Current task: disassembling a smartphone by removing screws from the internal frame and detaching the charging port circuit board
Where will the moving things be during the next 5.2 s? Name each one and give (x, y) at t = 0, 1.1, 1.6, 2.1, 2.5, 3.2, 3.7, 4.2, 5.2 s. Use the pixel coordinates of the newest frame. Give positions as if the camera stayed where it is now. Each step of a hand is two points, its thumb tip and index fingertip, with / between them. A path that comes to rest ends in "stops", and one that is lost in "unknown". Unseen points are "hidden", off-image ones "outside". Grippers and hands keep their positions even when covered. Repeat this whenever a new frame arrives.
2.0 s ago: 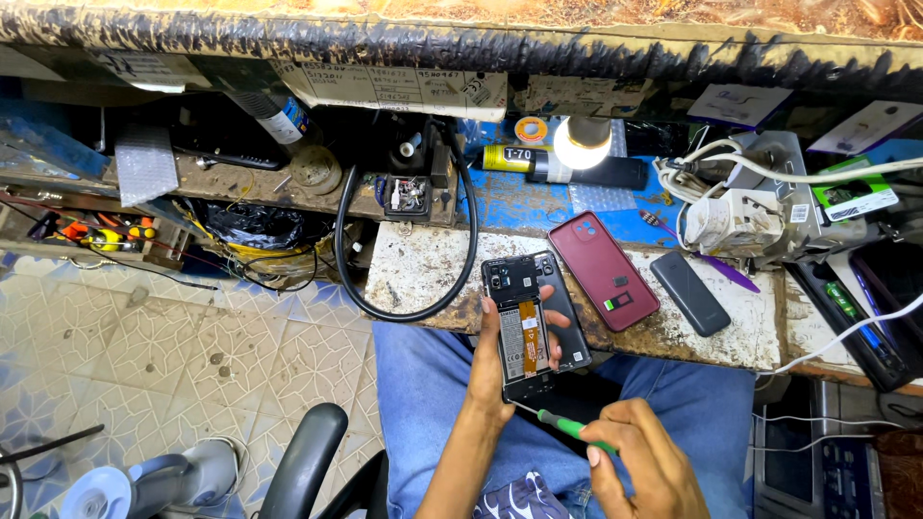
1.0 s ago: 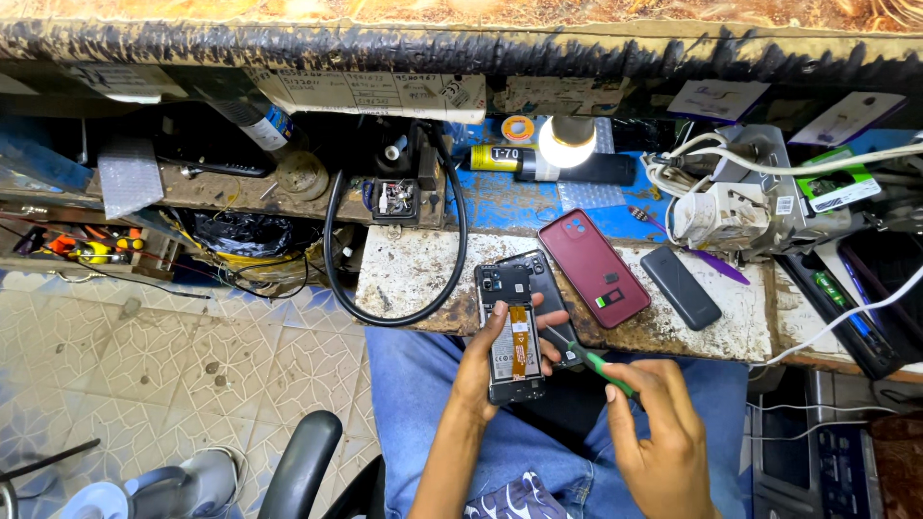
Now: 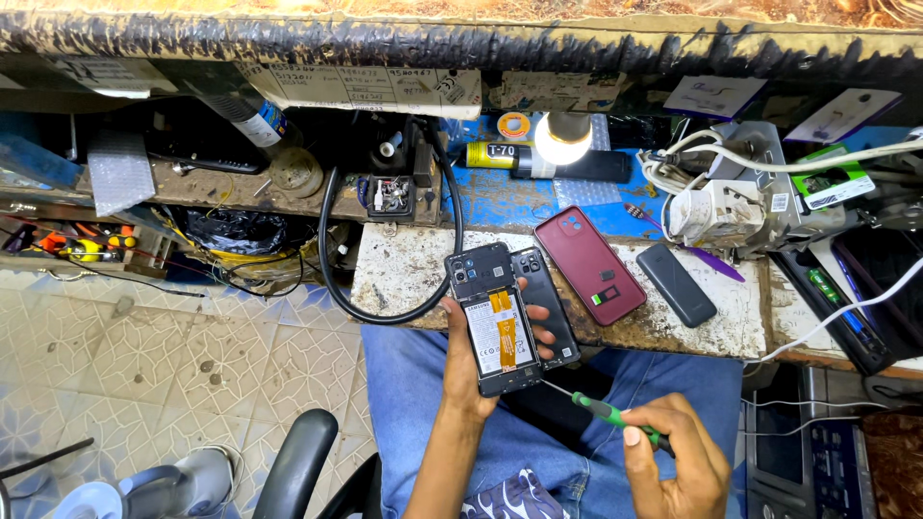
opened smartphone with orange flex cable: (493, 319) (490, 319) (489, 319) (489, 318) (485, 317) (511, 337) (500, 329) stops
green screwdriver: (603, 411) (588, 399) (587, 399) (588, 404) (592, 400) (595, 361) (583, 415) (578, 413) (568, 415)
left hand: (446, 304)/(527, 283) (458, 308)/(515, 281) (455, 304)/(515, 283) (453, 302)/(514, 280) (449, 302)/(511, 281) (490, 304)/(552, 310) (461, 302)/(532, 287) (457, 304)/(523, 281) (458, 305)/(517, 278)
right hand: (635, 428)/(624, 421) (589, 424)/(598, 397) (611, 427)/(595, 401) (610, 416)/(602, 403) (618, 424)/(604, 413) (614, 390)/(605, 371) (617, 428)/(602, 426) (608, 428)/(597, 421) (592, 432)/(579, 410)

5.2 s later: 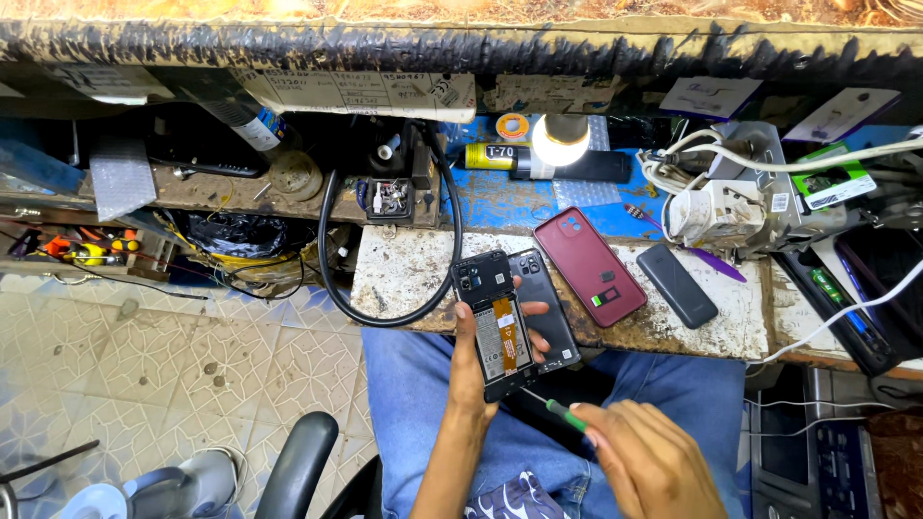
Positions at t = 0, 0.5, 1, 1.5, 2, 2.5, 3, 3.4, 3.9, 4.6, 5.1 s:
opened smartphone with orange flex cable: (495, 326) (492, 325) (488, 326) (488, 325) (507, 343) stops
green screwdriver: (568, 417) (576, 414) (574, 415) (581, 407) (593, 345) (617, 330) (609, 282) stops
small black plastic frame cover: (511, 385) (509, 384) (508, 383) (508, 383) (510, 406) (520, 392) stops
left hand: (458, 306)/(518, 279) (457, 305)/(516, 280) (454, 305)/(513, 280) (453, 304)/(512, 279) (497, 319)/(541, 306) (497, 309)/(539, 291) (470, 306)/(538, 293) (466, 307)/(537, 294) (469, 309)/(537, 295) stops
right hand: (592, 434)/(580, 411) (588, 434)/(586, 403) (590, 433)/(585, 410) (603, 433)/(593, 408) (617, 363)/(609, 340) (634, 352)/(633, 329) (626, 301)/(624, 285) (671, 296)/(661, 282) outside outside (827, 303)/(840, 307)

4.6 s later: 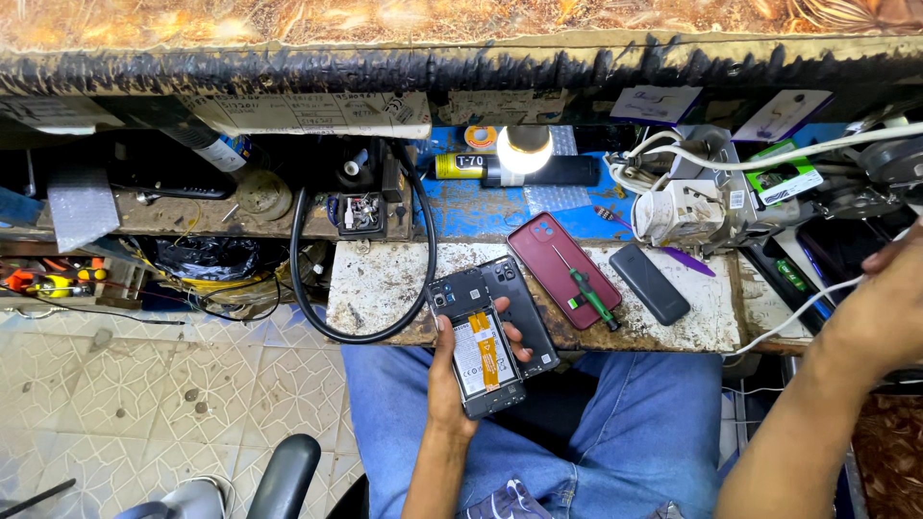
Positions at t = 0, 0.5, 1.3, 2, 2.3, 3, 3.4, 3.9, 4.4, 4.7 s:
opened smartphone with orange flex cable: (476, 343) (481, 346) (476, 349) (482, 347) (478, 347) (466, 344) stops
thin metal pry tool: hidden (801, 258) (572, 399) (574, 356) (575, 352) (564, 346) (534, 355) (580, 309) (590, 291) (597, 276)
small black plastic frame cover: (495, 401) (498, 403) (495, 410) (503, 407) (502, 401) (496, 388) (491, 387) (558, 327) (574, 279) (567, 281)
left hand: (442, 321)/(506, 303) (444, 322)/(510, 305) (428, 326)/(507, 304) (438, 325)/(513, 304) (437, 326)/(502, 301) (428, 327)/(487, 300) (422, 330)/(479, 299) (416, 330)/(477, 296) (416, 329)/(482, 297) (420, 328)/(486, 299)
right hand: outside/(879, 248) (779, 293)/(791, 296) (552, 399)/(547, 398) (548, 383)/(550, 375) (546, 375)/(546, 368) (536, 360)/(535, 357) (529, 364)/(527, 359) (584, 316)/(581, 313) (600, 284)/(590, 286) (590, 285)/(589, 262)

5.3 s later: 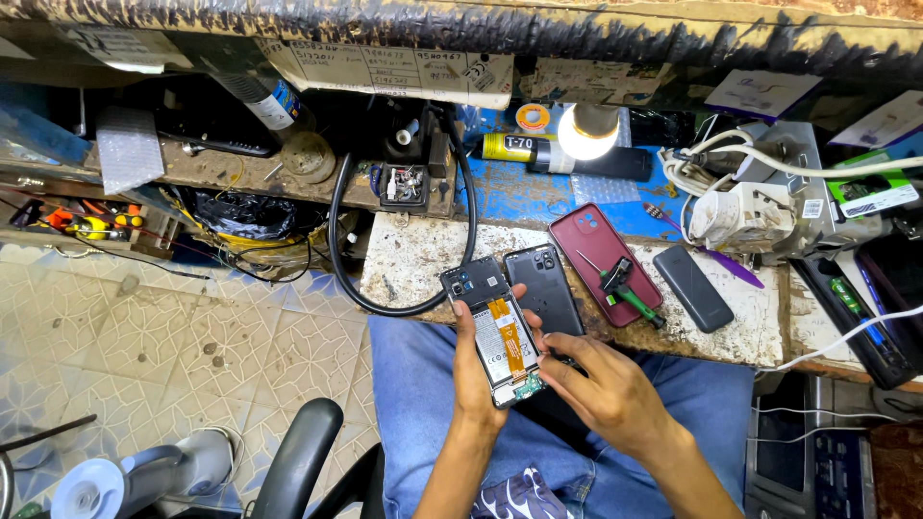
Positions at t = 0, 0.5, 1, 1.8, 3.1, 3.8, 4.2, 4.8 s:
opened smartphone with orange flex cable: (493, 332) (497, 334) (502, 336) (499, 332) (512, 338) (506, 337) (512, 339) (517, 343)
green charging port circuit board: (526, 388) (529, 389) (533, 392) (537, 385) (543, 395) (535, 396) (554, 387) (578, 385)
left hand: (458, 307)/(522, 287) (462, 307)/(527, 292) (467, 308)/(531, 295) (466, 311)/(523, 288) (493, 324)/(531, 292) (472, 312)/(533, 292) (477, 314)/(539, 294) (480, 316)/(551, 299)
right hand: (545, 373)/(541, 357) (544, 376)/(540, 357) (548, 374)/(545, 364) (574, 386)/(566, 388) (591, 340)/(591, 361) (542, 403)/(534, 387) (566, 397)/(556, 389) (594, 394)/(589, 387)

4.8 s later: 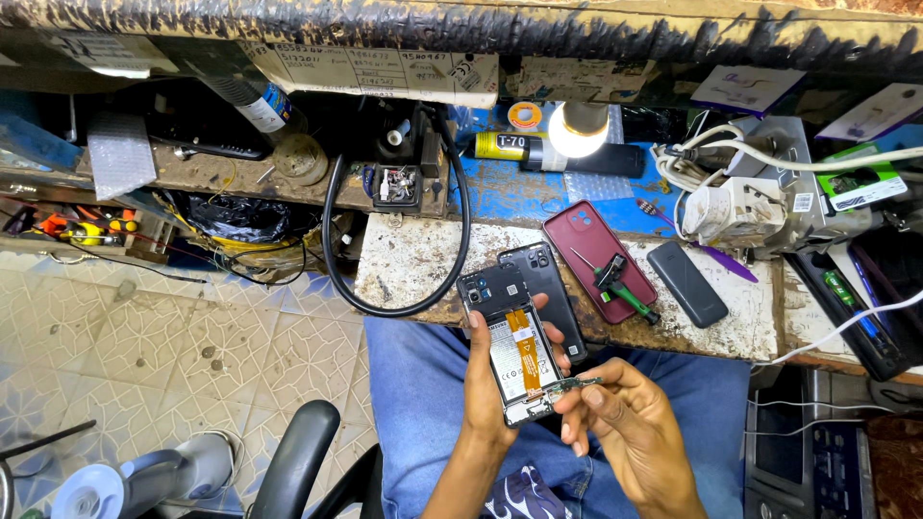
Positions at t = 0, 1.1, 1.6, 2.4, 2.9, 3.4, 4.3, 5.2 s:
opened smartphone with orange flex cable: (512, 343) (513, 343) (512, 343) (489, 320) (533, 310) (533, 289) (524, 233) (521, 208)
green charging port circuit board: (573, 383) (585, 394) (584, 394) (599, 377) (578, 378) (569, 359) (542, 315) (523, 278)
dark gray phone back panel: (552, 301) (552, 301) (552, 301) (552, 301) (552, 301) (568, 290) hidden hidden
left hand: (474, 317)/(545, 298) (476, 315)/(546, 298) (471, 316)/(544, 298) (472, 296)/(478, 329) (537, 311)/(534, 313) (530, 294)/(531, 302) (509, 251)/(492, 222) (498, 223)/(492, 208)
right hand: (589, 393)/(584, 386) (604, 410)/(603, 408) (605, 403)/(601, 406) (616, 383)/(612, 379) (592, 382)/(582, 378) (581, 361)/(572, 357) (553, 316)/(552, 320) (538, 276)/(538, 281)

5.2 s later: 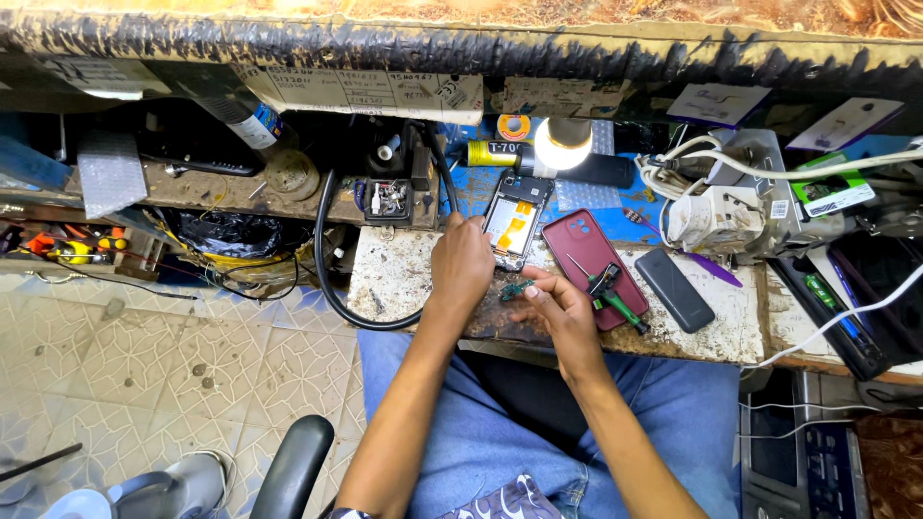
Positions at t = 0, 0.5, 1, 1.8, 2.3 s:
green charging port circuit board: (515, 290) (535, 296) (530, 313) stops
left hand: (489, 236)/(483, 221) (512, 275)/(515, 254) (534, 329)/(526, 293) (521, 320)/(539, 278) (513, 302)/(521, 262)
right hand: (530, 288)/(530, 292) (547, 297)/(542, 299) (538, 304)/(530, 304) (538, 317)/(535, 287) (530, 315)/(528, 302)

